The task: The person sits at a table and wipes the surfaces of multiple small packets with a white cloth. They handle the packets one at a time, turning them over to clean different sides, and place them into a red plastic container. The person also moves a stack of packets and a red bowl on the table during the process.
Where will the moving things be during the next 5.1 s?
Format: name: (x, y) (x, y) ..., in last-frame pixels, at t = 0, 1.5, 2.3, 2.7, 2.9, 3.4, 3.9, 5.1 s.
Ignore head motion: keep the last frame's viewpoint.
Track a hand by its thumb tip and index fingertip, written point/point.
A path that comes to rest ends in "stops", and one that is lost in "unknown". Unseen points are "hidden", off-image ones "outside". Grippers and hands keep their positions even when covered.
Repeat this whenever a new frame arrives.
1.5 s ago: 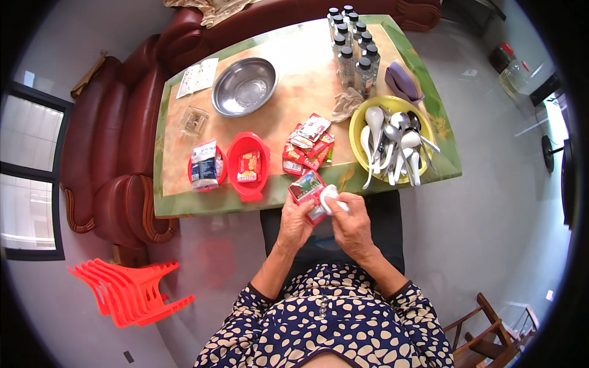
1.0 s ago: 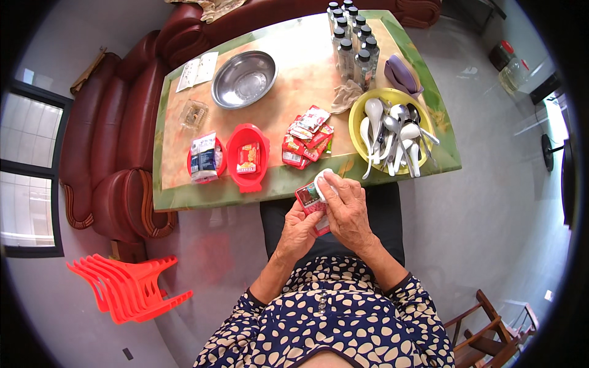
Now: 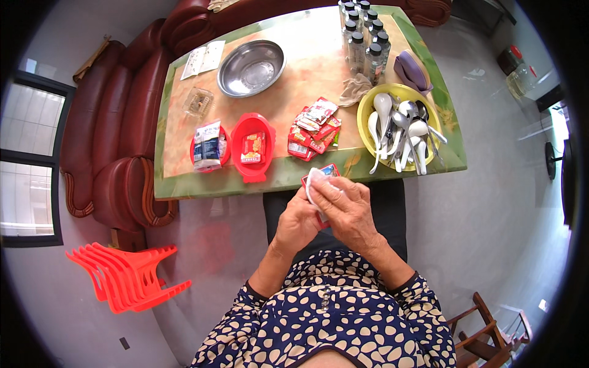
small red packet: (322, 191) (313, 191) (324, 193) (312, 183) (308, 188) (317, 186) (305, 188) (311, 189)
small white cloth: (313, 185) (330, 198) (347, 188) (323, 192) (313, 195) (294, 198) (325, 188) (316, 208)
left hand: (316, 202)/(324, 178) (301, 185)/(313, 173) (308, 184)/(318, 173) (307, 190)/(315, 171) (297, 189)/(311, 171) (276, 183)/(319, 173) (297, 183)/(307, 165) (294, 182)/(313, 170)
right hand: (326, 210)/(315, 190) (343, 217)/(332, 200) (336, 194)/(332, 180) (327, 207)/(324, 191) (318, 217)/(316, 193) (306, 219)/(294, 200) (329, 214)/(328, 186) (327, 228)/(316, 211)

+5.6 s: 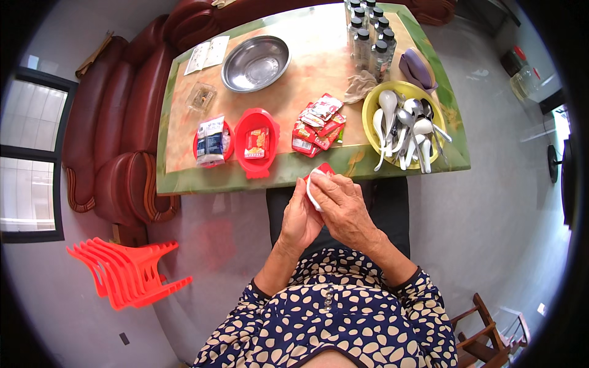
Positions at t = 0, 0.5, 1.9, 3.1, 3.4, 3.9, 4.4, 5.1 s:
small red packet: (323, 175) (330, 179) (330, 177) (325, 197) (326, 196) (323, 198) (322, 194) (316, 187)
small white cloth: (313, 188) (311, 192) (315, 187) (341, 179) (333, 178) (326, 176) (315, 186) (333, 172)
left hand: (295, 178)/(324, 170) (292, 179)/(333, 178) (297, 178)/(331, 178) (326, 204)/(329, 177) (319, 191)/(331, 175) (303, 181)/(329, 174) (297, 179)/(330, 173) (304, 179)/(316, 165)
right hand: (323, 208)/(313, 185) (322, 214)/(310, 195) (315, 212)/(312, 188) (340, 186)/(339, 171) (339, 186)/(336, 173) (331, 186)/(329, 176) (325, 191)/(320, 184) (339, 183)/(336, 173)

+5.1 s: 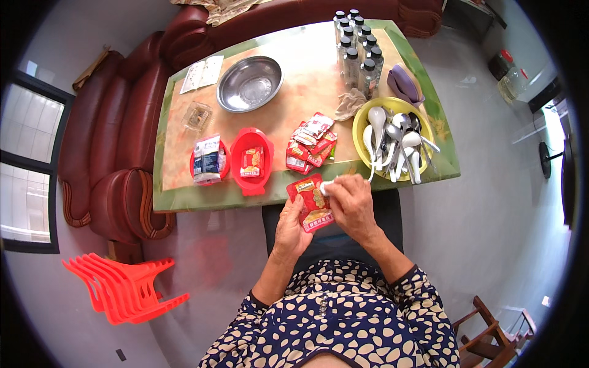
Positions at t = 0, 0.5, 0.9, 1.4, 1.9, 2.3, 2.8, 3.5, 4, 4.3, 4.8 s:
small red packet: (310, 202) (310, 208) (312, 209) (309, 203) (307, 212) (309, 213) (298, 206) (298, 216) (249, 166) stops
small white cloth: (326, 188) (311, 186) (309, 187) (320, 194) (304, 191) (306, 191) (316, 207) (326, 185) (352, 232) (362, 231) (365, 228)
left hand: (298, 195)/(309, 182) (295, 195)/(317, 186) (288, 195)/(319, 187) (296, 194)/(310, 184) (295, 198)/(312, 189) (295, 199)/(314, 190) (287, 199)/(294, 189) (297, 214)/(297, 202) (245, 165)/(236, 158) (286, 143)/(273, 130) (321, 142)/(309, 123)
right hand: (332, 197)/(329, 188) (318, 195)/(313, 183) (311, 199)/(310, 188) (326, 204)/(322, 196) (312, 203)/(308, 192) (311, 201)/(309, 192) (322, 218)/(320, 209) (330, 191)/(329, 184) (353, 227)/(352, 225) (363, 230)/(362, 228) (365, 226)/(364, 224)

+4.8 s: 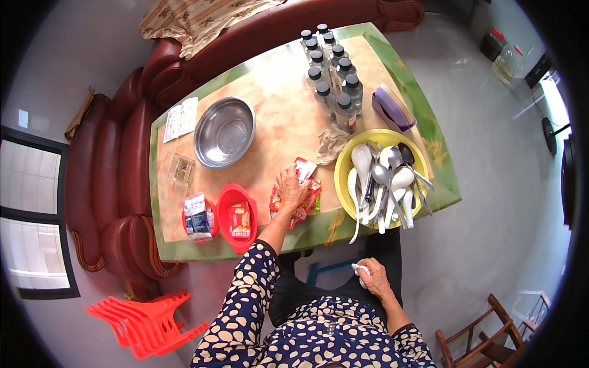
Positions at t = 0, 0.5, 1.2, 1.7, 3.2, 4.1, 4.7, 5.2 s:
small red packet: (302, 171) (278, 162) (305, 258) (310, 265) (301, 282) (293, 273) (297, 283) (299, 289)
small white cloth: (360, 270) (358, 270) (308, 253) (297, 269) (298, 269) (316, 268) (297, 257) (295, 256)
left hand: (309, 183)/(294, 165) (273, 164)/(276, 162) (312, 265)/(307, 239) (314, 277)/(309, 249) (273, 271)/(306, 252) (291, 267)/(295, 248) (286, 268)/(302, 253) (277, 265)/(306, 251)
right hand: (359, 269)/(359, 266) (357, 270)/(357, 266) (318, 260)/(312, 253) (307, 280)/(299, 275) (308, 284)/(297, 278) (321, 281)/(313, 272) (301, 270)/(295, 258) (296, 272)/(292, 263)

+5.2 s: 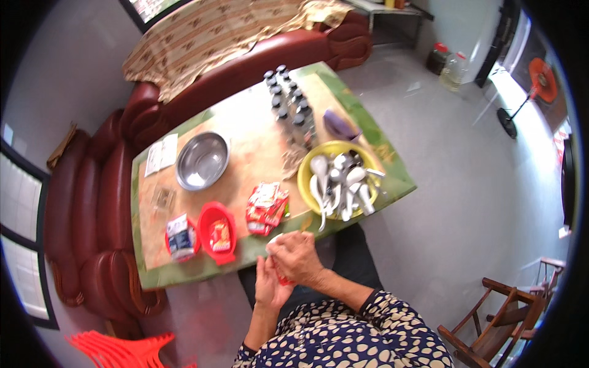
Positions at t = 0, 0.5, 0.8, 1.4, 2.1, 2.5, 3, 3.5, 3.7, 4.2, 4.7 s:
small red packet: (281, 267) (279, 253) (278, 256) (279, 258) (275, 260) (277, 261) (274, 246) (272, 245) (271, 251) (267, 246) (263, 251)
small white cloth: (273, 244) (287, 238) (277, 231) (272, 236) (269, 244) (269, 241) (274, 225) (275, 226) (263, 234) (273, 235) (257, 230)
left hand: (259, 255)/(283, 241) (262, 251)/(280, 238) (259, 252)/(279, 236) (262, 252)/(281, 238) (260, 250)/(278, 236) (257, 248)/(279, 235) (254, 239)/(275, 224) (250, 241)/(270, 225) (251, 240)/(269, 225) (241, 244)/(263, 227) (240, 246)/(261, 228)
right hand: (277, 260)/(272, 249) (285, 253)/(282, 239) (277, 247)/(271, 235) (276, 249)/(271, 236) (274, 253)/(270, 241) (274, 250)/(269, 239) (275, 238)/(270, 224) (275, 239)/(270, 225) (267, 243)/(261, 231) (280, 246)/(270, 233) (262, 248)/(255, 234)

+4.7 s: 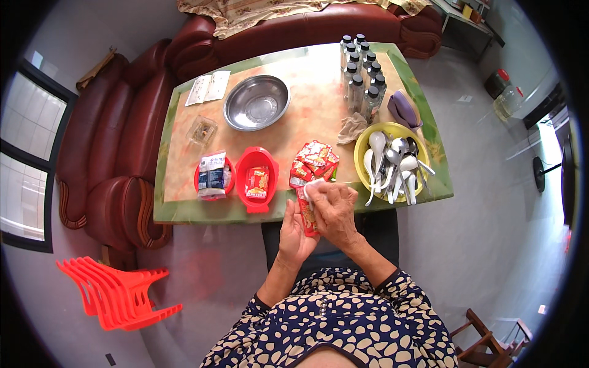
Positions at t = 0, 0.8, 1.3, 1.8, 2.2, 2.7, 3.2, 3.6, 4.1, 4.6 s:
small white cloth: (312, 188) (328, 207) (310, 195) (322, 210) (326, 200) (310, 200) (301, 225) (338, 200) (314, 214) (316, 191)
left hand: (287, 200)/(312, 187) (300, 205)/(309, 190) (299, 206)/(320, 195) (296, 208)/(313, 197) (305, 214)/(312, 199) (315, 226)/(313, 205) (283, 205)/(307, 195) (298, 212)/(304, 197) (293, 208)/(308, 200) (315, 219)/(314, 199)
right hand: (311, 207)/(309, 191) (330, 222)/(324, 209) (313, 214)/(310, 199) (326, 226)/(321, 215) (324, 209)/(319, 201) (314, 211)/(309, 201) (306, 236)/(300, 224) (335, 197)/(331, 190) (316, 218)/(313, 204) (316, 207)/(313, 191)

